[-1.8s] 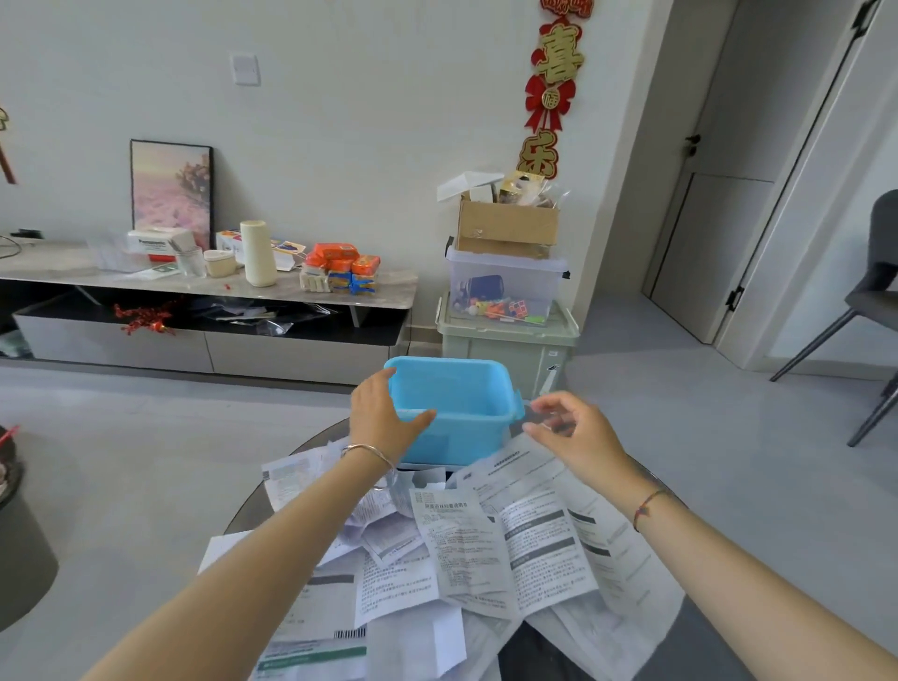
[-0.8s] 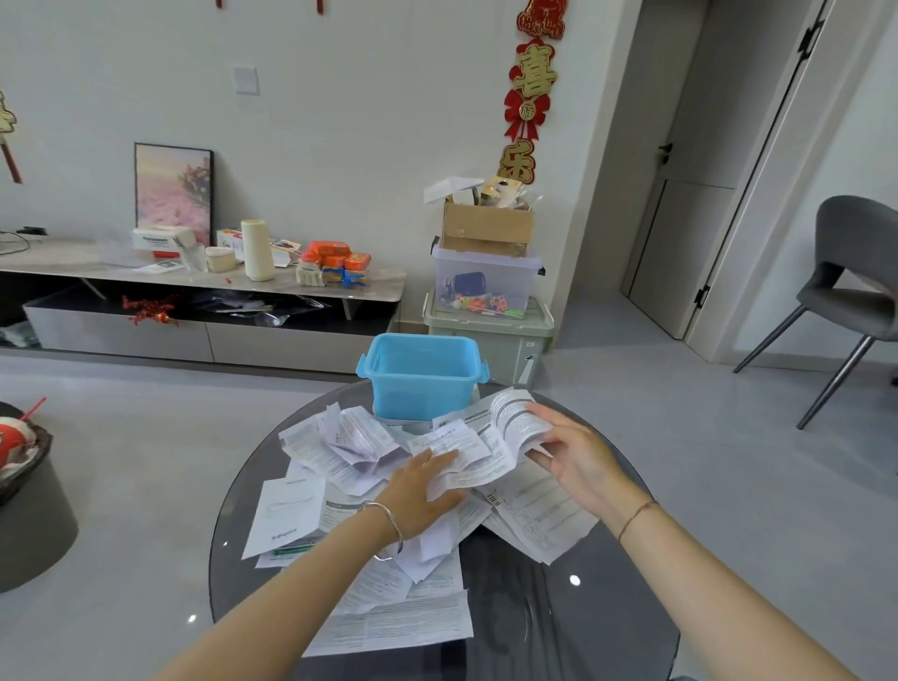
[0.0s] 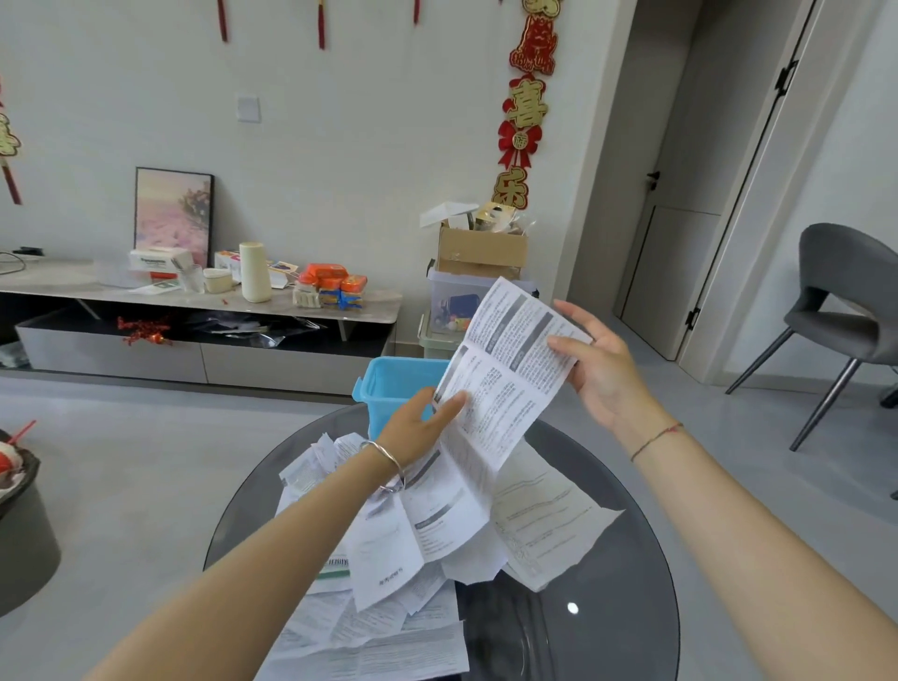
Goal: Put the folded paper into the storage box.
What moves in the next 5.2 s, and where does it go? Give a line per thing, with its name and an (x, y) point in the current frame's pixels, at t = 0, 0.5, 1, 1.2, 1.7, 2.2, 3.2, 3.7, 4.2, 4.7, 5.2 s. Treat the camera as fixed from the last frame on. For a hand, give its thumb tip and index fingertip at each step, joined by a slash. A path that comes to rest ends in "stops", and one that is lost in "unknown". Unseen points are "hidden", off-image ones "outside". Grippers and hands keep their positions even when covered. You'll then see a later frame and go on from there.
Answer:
blue plastic storage box: (398, 392) (398, 392) (398, 392) (398, 392) (398, 392) (398, 392) (414, 397) (420, 393) stops
fold-out instruction manual with dark bars: (470, 428) (475, 469) (455, 486) (466, 468) (483, 454) (484, 448) (454, 373) (446, 362) (429, 378) (417, 392) (418, 396)
left hand: (462, 397)/(463, 403) (453, 352)/(444, 383) (479, 369)/(479, 368) (471, 387)/(461, 362) (451, 402)/(445, 401) (475, 415)/(461, 369) (398, 362)/(399, 357) (413, 395)/(402, 399) (364, 405)/(370, 362) stops
right hand: (544, 342)/(547, 307) (504, 371)/(486, 376) (501, 412)/(492, 399) (518, 400)/(513, 396) (529, 401)/(526, 393) (495, 413)/(500, 405) (482, 369)/(479, 362) (471, 353)/(465, 349) (450, 362)/(441, 363) (443, 375)/(436, 389) (454, 381)/(444, 380)

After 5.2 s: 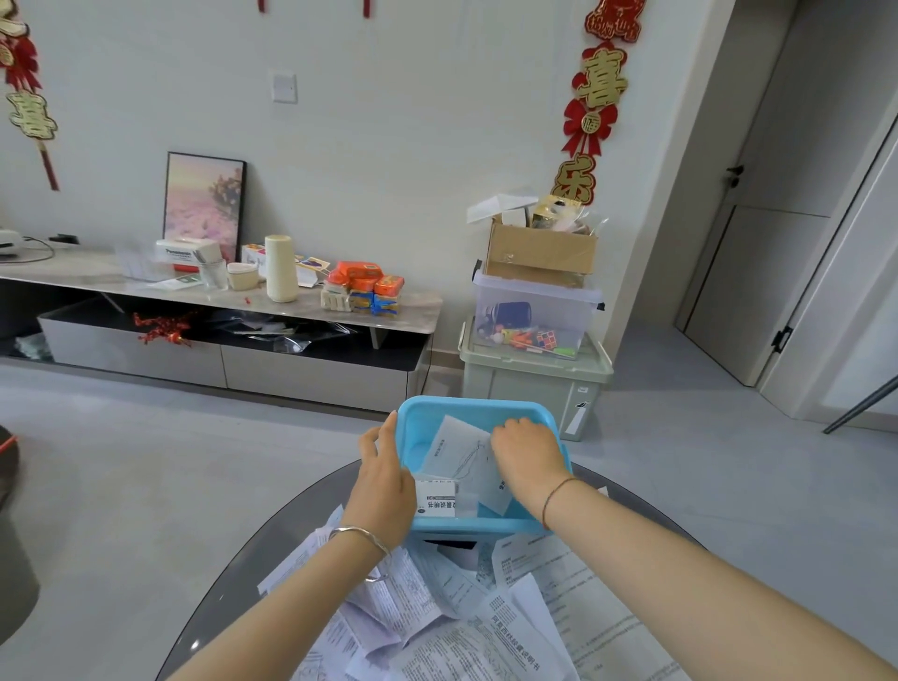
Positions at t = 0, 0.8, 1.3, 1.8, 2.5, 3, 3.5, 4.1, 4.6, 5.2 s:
blue plastic storage box: (480, 470) (478, 467) (482, 476) (467, 495) stops
fold-out instruction manual with dark bars: (466, 461) (449, 473) (518, 429) (531, 441) (531, 386) (468, 506) stops
bunch of small folded papers: (439, 497) (439, 497) (455, 500) (449, 500) (436, 403) (403, 406) (464, 432) (460, 433) (454, 429) (451, 395)
left hand: (393, 471)/(397, 411) (418, 453)/(402, 397) (456, 514)/(447, 470) (438, 477)/(429, 480) (447, 409)/(429, 389) (422, 398)/(403, 405) (468, 414)/(467, 437) (456, 390)/(463, 422) (436, 408)/(448, 414) (430, 375)/(430, 386)
right hand: (518, 443)/(502, 437) (475, 485)/(459, 482) (533, 422)/(530, 427) (533, 434)/(529, 440) (541, 381)/(536, 373) (465, 449)/(457, 448) (495, 401)/(491, 399) (475, 412)/(474, 414) (454, 425)/(452, 410) (455, 407)/(451, 389)

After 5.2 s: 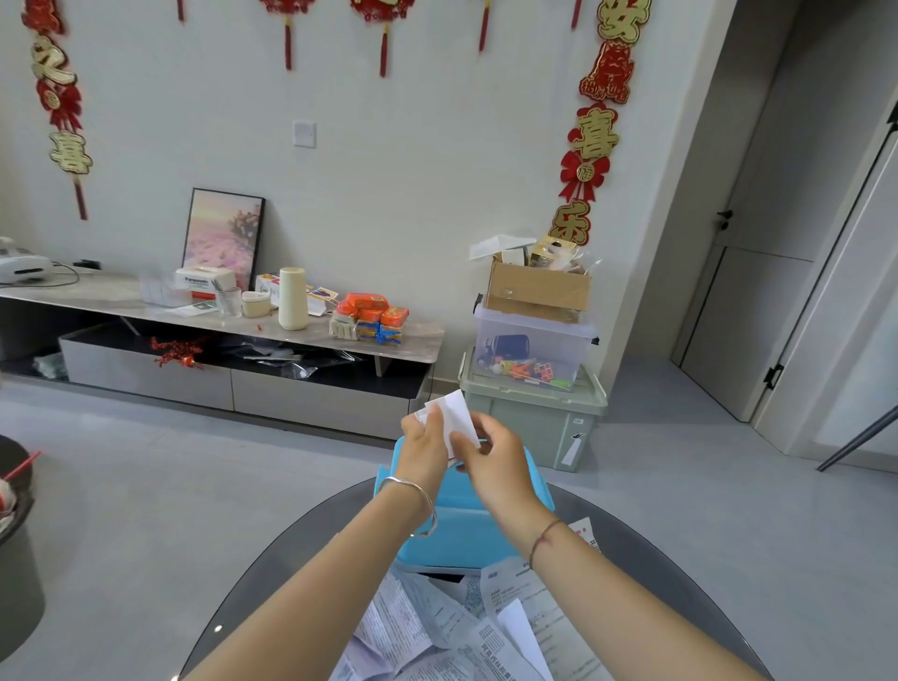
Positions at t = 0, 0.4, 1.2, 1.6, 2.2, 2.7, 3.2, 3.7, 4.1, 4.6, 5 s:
blue plastic storage box: (463, 520) (463, 520) (474, 503) (473, 500) (470, 502) (462, 505) stops
bunch of small folded papers: (452, 423) (463, 435) (436, 505) (428, 516) (431, 490) (434, 481) stops
small white leaflet with bold heading and blank back: (521, 632) (521, 632) (521, 632) (521, 632) (521, 632) (521, 632) outside outside outside outside outside
small creased leaflet with dense print: (474, 656) (474, 656) (474, 656) (474, 656) (474, 656) (474, 656) outside outside stops
left hand: (433, 404)/(433, 414) (456, 430)/(452, 433) (403, 465)/(406, 451) (403, 464)/(405, 451) (409, 453)/(401, 443) (445, 485)/(425, 443) outside/(490, 621) outside/(543, 586) outside outside outside
right hand: (455, 433)/(452, 417) (464, 430)/(461, 434) (442, 505)/(437, 488) (429, 542)/(421, 515) (447, 490)/(442, 473) (494, 493)/(487, 478) outside/(550, 671) (651, 677)/(653, 636) outside outside outside

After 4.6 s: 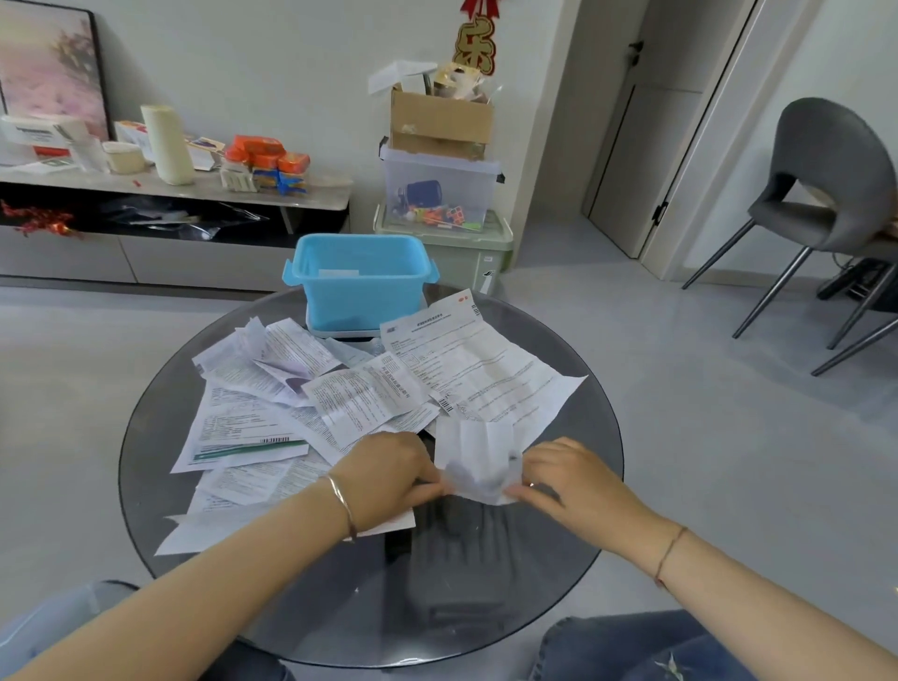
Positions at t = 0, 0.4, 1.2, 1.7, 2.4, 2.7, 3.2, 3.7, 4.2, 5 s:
left hand: (463, 477)/(435, 487) (449, 452)/(432, 468) (488, 526)/(490, 469) (493, 535)/(494, 463) (493, 516)/(482, 467) (494, 510)/(484, 449) (495, 519)/(489, 441) (491, 525)/(491, 443) (493, 543)/(484, 444) (472, 546)/(428, 489)
right hand: (500, 482)/(527, 497) (505, 451)/(518, 463) (505, 445)/(516, 456) (496, 480)/(481, 469) (473, 437)/(481, 419) (472, 424)/(479, 424) (471, 420)/(479, 423) (473, 418)/(479, 420) (502, 484)/(484, 474) (520, 493)/(501, 486)

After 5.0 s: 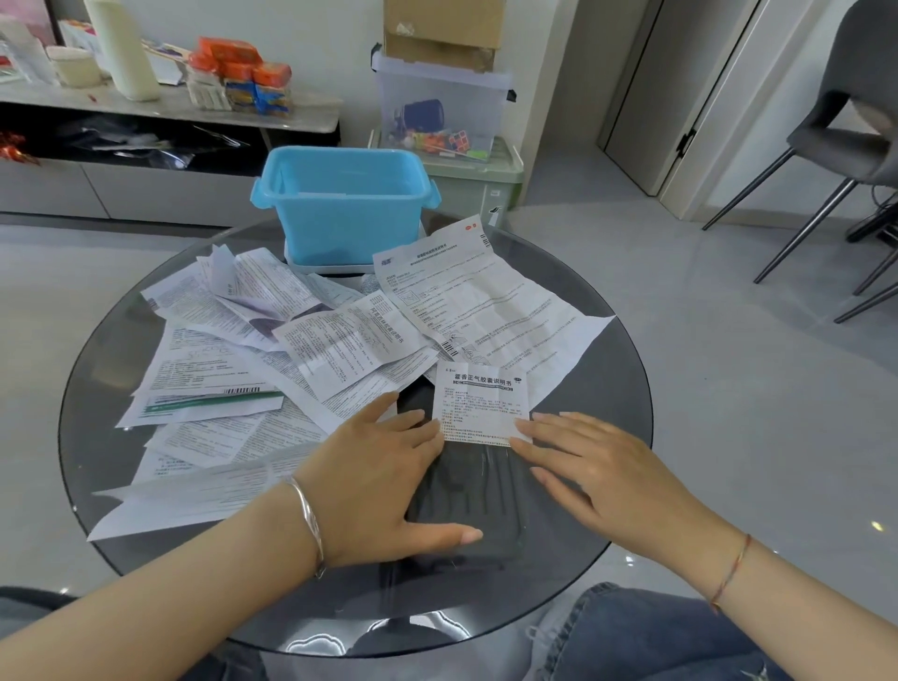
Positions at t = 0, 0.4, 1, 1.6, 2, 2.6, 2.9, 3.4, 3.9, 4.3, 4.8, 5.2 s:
small white leaflet with bold heading and blank back: (481, 404) (482, 407) (479, 420) (483, 442) (485, 429) (481, 429) (479, 428) (478, 427) (478, 428) (479, 431) (479, 431) (462, 431)
left hand: (479, 521)/(427, 449) (482, 507)/(426, 458) (455, 479)/(447, 431) (468, 469)/(463, 469) (468, 439)/(456, 395) (475, 523)/(459, 443) (479, 522)/(463, 446) (485, 519)/(461, 455) (488, 513)/(439, 458) (490, 513)/(426, 458) (483, 516)/(410, 467) (471, 474)/(467, 410)
right hand: (537, 457)/(513, 445) (521, 456)/(524, 442) (531, 444)/(500, 434) (505, 455)/(496, 450) (498, 434)/(509, 417) (497, 424)/(507, 405) (496, 422)/(505, 405) (497, 422)/(495, 408) (506, 477)/(485, 450) (532, 477)/(499, 457) (529, 463)/(513, 440) (509, 451)/(495, 442)

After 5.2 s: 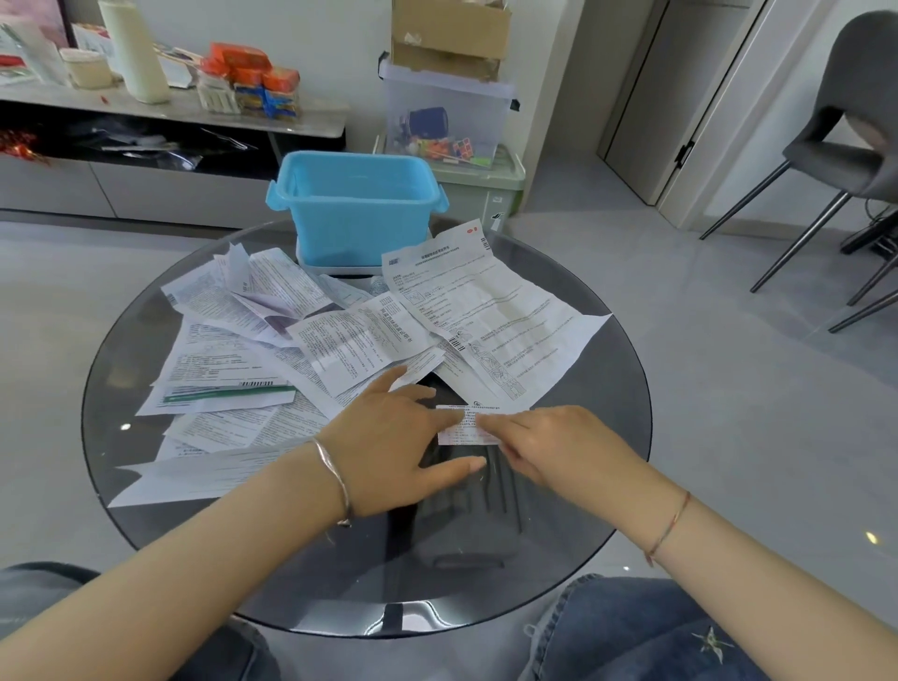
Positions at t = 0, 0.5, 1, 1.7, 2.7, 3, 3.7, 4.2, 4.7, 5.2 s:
small white leaflet with bold heading and blank back: (469, 425) (476, 356) (459, 368) (457, 383) (439, 373) (431, 327) (347, 141) (318, 199) (304, 173) hidden
left hand: (481, 463)/(474, 406) (457, 359)/(458, 361) (439, 357)/(451, 348) (456, 362)/(449, 352) (442, 348)/(437, 350) (415, 308)/(422, 304) (309, 216)/(293, 185) (305, 207)/(285, 173) (395, 283)/(387, 234) (425, 341)/(417, 314)
right hand: (513, 445)/(500, 437) (502, 366)/(485, 344) (483, 358)/(461, 347) (469, 360)/(471, 359) (459, 350)/(453, 352) (461, 332)/(456, 327) (373, 143)/(367, 140) (330, 200)/(330, 197) (436, 224)/(432, 217) (457, 356)/(467, 344)

